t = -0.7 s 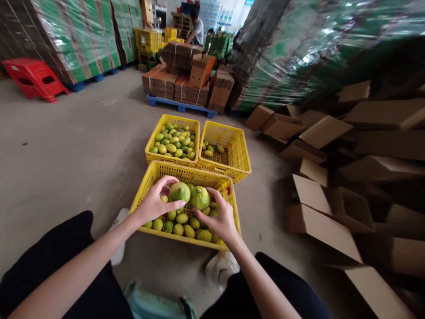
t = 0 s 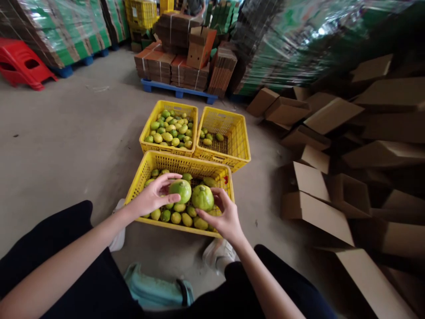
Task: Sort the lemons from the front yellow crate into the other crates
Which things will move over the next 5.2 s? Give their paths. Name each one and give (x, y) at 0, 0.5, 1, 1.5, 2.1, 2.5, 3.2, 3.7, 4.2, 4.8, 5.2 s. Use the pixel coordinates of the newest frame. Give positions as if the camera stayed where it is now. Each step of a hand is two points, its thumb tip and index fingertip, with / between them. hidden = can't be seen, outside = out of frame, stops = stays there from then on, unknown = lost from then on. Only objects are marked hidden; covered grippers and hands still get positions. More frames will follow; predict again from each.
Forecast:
smooth light-green lemon: (180, 191) (173, 178) (168, 181) (170, 188) (174, 183) (173, 178) (166, 187) (164, 190) (163, 206) (163, 208) (165, 209)
bumpy green lemon: (203, 198) (201, 194) (187, 194) (193, 191) (196, 192) (196, 186) (199, 198) (198, 203) (194, 215) stops
left hand: (181, 196)/(181, 180) (166, 175)/(170, 171) (173, 183)/(175, 178) (172, 175)/(175, 191) (179, 198)/(171, 173) (179, 193)/(171, 169) (168, 171)/(174, 180) (167, 173)/(174, 183) (172, 190)/(176, 206) (173, 195)/(177, 205) (176, 197)/(179, 205)
right hand: (194, 210)/(204, 195) (207, 205)/(199, 190) (195, 198)/(185, 190) (199, 182)/(186, 190) (192, 204)/(200, 183) (197, 197)/(204, 183) (201, 184)/(195, 187) (204, 183)/(190, 191) (199, 197)/(186, 206) (196, 201)/(184, 207) (197, 198)/(187, 205)

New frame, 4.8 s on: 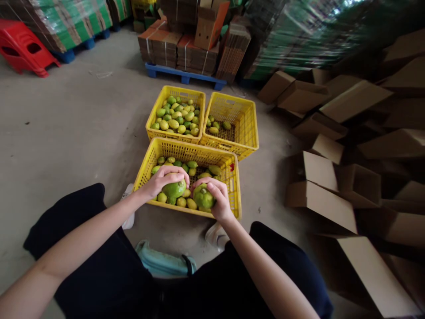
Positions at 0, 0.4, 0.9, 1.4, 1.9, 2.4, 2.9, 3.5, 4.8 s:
smooth light-green lemon: (174, 188) (176, 189) (174, 165) (180, 169) (181, 164) (184, 154) (185, 159) (174, 163) (169, 158)
bumpy green lemon: (204, 197) (204, 195) (204, 178) (204, 183) (210, 172) (204, 166) (200, 175) (198, 167) (194, 173)
left hand: (184, 176)/(188, 186) (186, 178)/(189, 185) (172, 158)/(182, 161) (177, 155)/(186, 175) (187, 177)/(180, 155) (186, 162)/(182, 142) (192, 157)/(188, 152) (171, 151)/(178, 152) (169, 149)/(181, 148)
right hand: (206, 182)/(194, 188) (207, 179)/(196, 186) (207, 171)/(201, 171) (205, 170)/(197, 179) (202, 179)/(213, 166) (200, 170)/(208, 160) (195, 165)/(197, 167) (206, 151)/(194, 155) (198, 160)/(196, 163)

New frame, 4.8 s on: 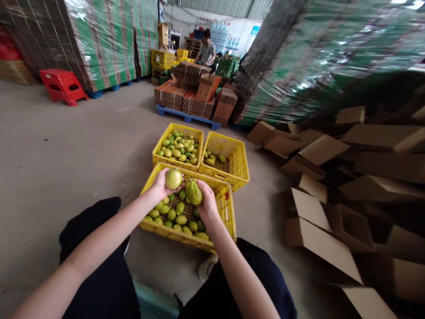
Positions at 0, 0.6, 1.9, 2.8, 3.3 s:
smooth light-green lemon: (173, 179) (183, 188) (191, 153) hidden hidden
bumpy green lemon: (194, 192) (198, 194) (235, 183) hidden hidden
left hand: (174, 171)/(184, 172) (184, 177)/(187, 182) (185, 154)/(186, 160) (162, 215)/(157, 213) (156, 212)/(152, 210)
right hand: (198, 181)/(196, 184) (201, 182)/(198, 185) (241, 175)/(235, 172) (193, 196)/(198, 203) (217, 191)/(221, 190)

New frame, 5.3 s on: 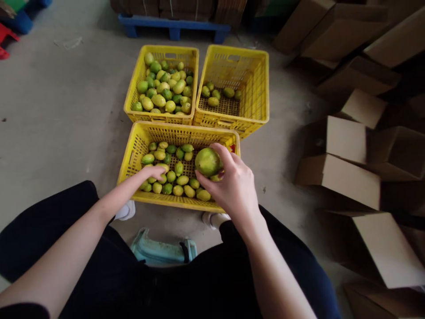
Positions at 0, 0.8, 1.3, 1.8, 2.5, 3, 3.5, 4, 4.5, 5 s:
round green-yellow lemon: (207, 162) (206, 161) (195, 152) (218, 160) (182, 157) (176, 156) (177, 168) (184, 152) (149, 152) (127, 155)
large yellowish lemon: hidden hidden (167, 150) (151, 140) (135, 149) (137, 155) (134, 152) (133, 157) (138, 173) (159, 173)
right hand: (202, 170)/(207, 147) (199, 167)/(209, 146) (183, 169)/(195, 138) (200, 174)/(222, 149) (179, 167)/(185, 147) (169, 167)/(184, 142) (181, 139)/(169, 151) (196, 127)/(183, 136) (122, 190)/(130, 151) (143, 183)/(152, 153)

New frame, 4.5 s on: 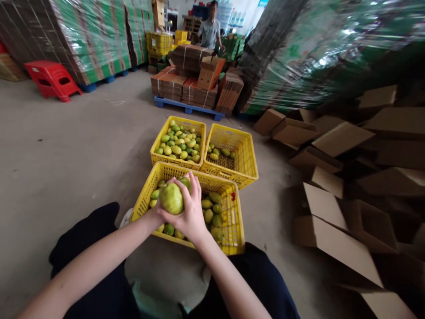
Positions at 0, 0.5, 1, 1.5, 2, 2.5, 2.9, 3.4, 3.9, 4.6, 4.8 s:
round green-yellow lemon: (185, 184) (171, 183) (175, 197) (173, 192) (179, 188) (184, 185) (174, 184) (172, 185) (171, 184) (174, 184) (176, 184)
large yellowish lemon: (171, 198) (198, 198) (195, 201) (194, 194) (203, 194) (208, 192) (220, 190) (205, 192) (207, 196) (207, 193) (204, 196)
left hand: (188, 186)/(193, 177) (169, 167)/(178, 177) (176, 182)/(185, 192) (174, 177)/(181, 182) (174, 178)/(188, 182) (178, 172)/(191, 179) (171, 173)/(181, 175) (166, 172)/(174, 171) (167, 172)/(174, 172) (172, 173)/(183, 180) (173, 174)/(184, 180)
right hand: (155, 211)/(170, 181) (182, 205)/(198, 183) (185, 204)/(199, 189) (181, 200)/(192, 185) (208, 180)/(200, 181) (213, 178)/(204, 178) (230, 176)/(224, 177) (210, 181)/(208, 181) (215, 179)/(208, 181) (212, 184)/(203, 181) (208, 185)/(202, 185)

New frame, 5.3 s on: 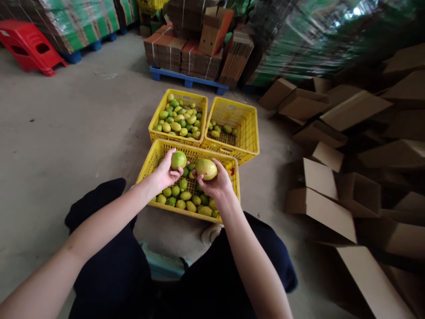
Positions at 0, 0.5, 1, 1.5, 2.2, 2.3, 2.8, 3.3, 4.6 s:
round green-yellow lemon: (178, 160) (180, 158) (187, 152) (191, 154) (194, 154) (192, 155) (185, 157) (186, 157) (174, 155)
large yellowish lemon: (207, 169) (209, 164) (214, 159) (218, 159) (213, 165) (211, 166) (206, 168) stops
left hand: (176, 149)/(183, 156) (177, 148)/(187, 155) (198, 161)/(189, 143) (199, 169)/(191, 140) (190, 154)/(195, 143) (189, 152)/(194, 143) (178, 144)/(189, 143) (180, 145)/(189, 142) (167, 146)/(180, 149)
right hand: (210, 159)/(202, 160) (213, 155)/(207, 157) (203, 166)/(219, 149) (205, 166)/(223, 146) (214, 159)/(211, 152) (215, 159)/(209, 154) (215, 161)/(205, 160) (217, 163)/(208, 158) (213, 153)/(202, 159)

